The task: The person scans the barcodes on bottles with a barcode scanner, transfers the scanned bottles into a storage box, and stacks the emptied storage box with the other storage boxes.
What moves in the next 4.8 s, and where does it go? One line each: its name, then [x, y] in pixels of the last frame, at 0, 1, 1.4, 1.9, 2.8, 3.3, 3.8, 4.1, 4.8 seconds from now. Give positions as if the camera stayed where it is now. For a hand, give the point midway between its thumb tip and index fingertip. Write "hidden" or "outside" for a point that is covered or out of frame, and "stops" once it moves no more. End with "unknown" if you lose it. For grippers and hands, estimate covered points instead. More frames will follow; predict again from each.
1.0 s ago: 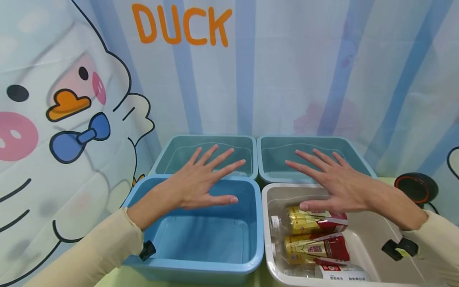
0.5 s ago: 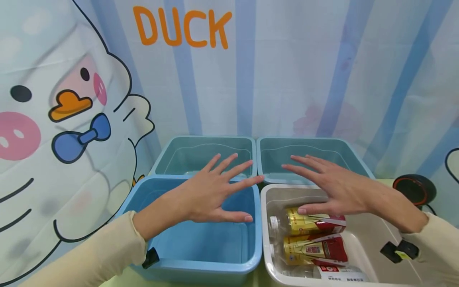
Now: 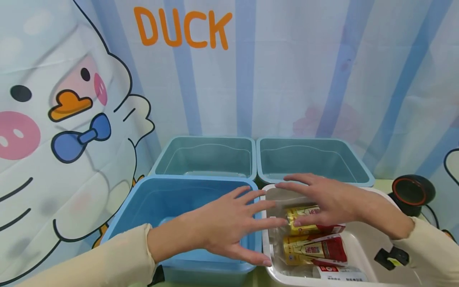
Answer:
bottle with gold and red label: [310, 221] [310, 221] [307, 227] [306, 227] [314, 217] [329, 201] [345, 191] [358, 182] [382, 171]
left hand: [273, 232] [274, 268] [271, 272] stops
right hand: [279, 199] [275, 220] [276, 223] [278, 223] [281, 211] [288, 191] [313, 168] [327, 158] [357, 143]

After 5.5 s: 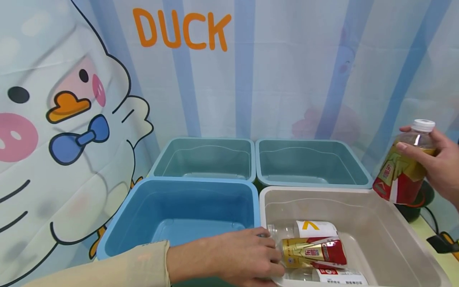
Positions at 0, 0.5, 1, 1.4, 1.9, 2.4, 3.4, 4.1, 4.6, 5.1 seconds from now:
bottle with gold and red label: [405, 167] [416, 167] [418, 170] [419, 178] [421, 186] [419, 184] [411, 167] [378, 156] [343, 152] [329, 154]
right hand: [382, 136] [397, 138] [405, 142] [412, 149] [411, 157] [409, 154] [392, 143] [350, 143] [318, 151] [297, 156]

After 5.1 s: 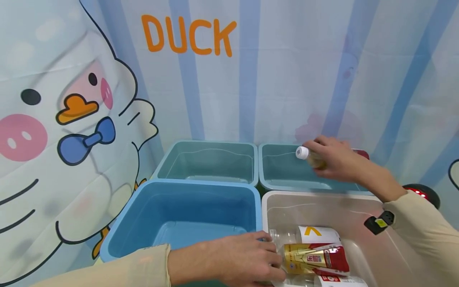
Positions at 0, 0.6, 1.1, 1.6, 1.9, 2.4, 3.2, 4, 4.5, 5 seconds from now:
bottle with gold and red label: [332, 159] [320, 157] [319, 160] [310, 175] [293, 180] stops
right hand: [300, 160] [290, 160] [288, 163] [287, 163] [285, 163] [283, 167] [287, 184] [281, 222] [280, 241] [288, 252]

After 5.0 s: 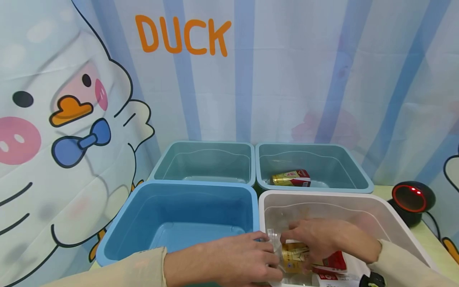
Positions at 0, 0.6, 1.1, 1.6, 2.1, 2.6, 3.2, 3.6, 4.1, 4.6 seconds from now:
bottle with gold and red label: [309, 258] [309, 258] [312, 259] [313, 257] [314, 251] [316, 235] [318, 215] [331, 199] [354, 181] [374, 166]
right hand: [285, 251] [285, 250] [289, 251] [290, 249] [288, 247] [288, 232] [286, 205] [300, 188] [324, 168] [347, 149]

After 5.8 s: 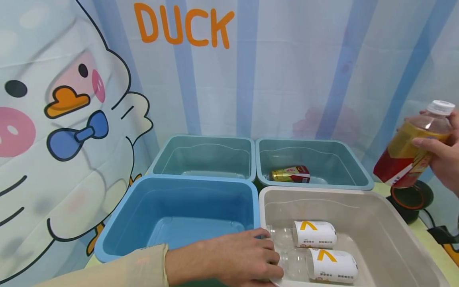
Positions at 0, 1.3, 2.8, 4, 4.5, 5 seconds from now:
bottle with gold and red label: [411, 149] [418, 171] [414, 186] [414, 167] [399, 159] [360, 155]
right hand: [402, 123] [402, 142] [399, 158] [402, 140] [380, 134] [337, 143]

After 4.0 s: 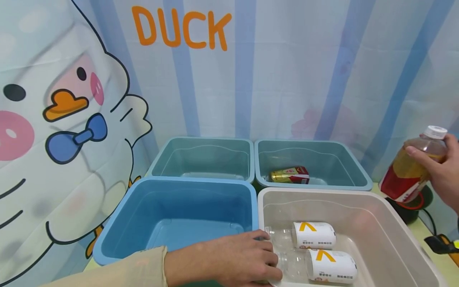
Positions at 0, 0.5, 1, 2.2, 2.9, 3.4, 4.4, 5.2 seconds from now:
bottle with gold and red label: [413, 167] [398, 159] [358, 155] [305, 162] [306, 162] [302, 180] hidden hidden
right hand: [401, 140] [378, 134] [335, 143] [279, 165] [278, 164] [279, 161] [272, 196] [275, 238]

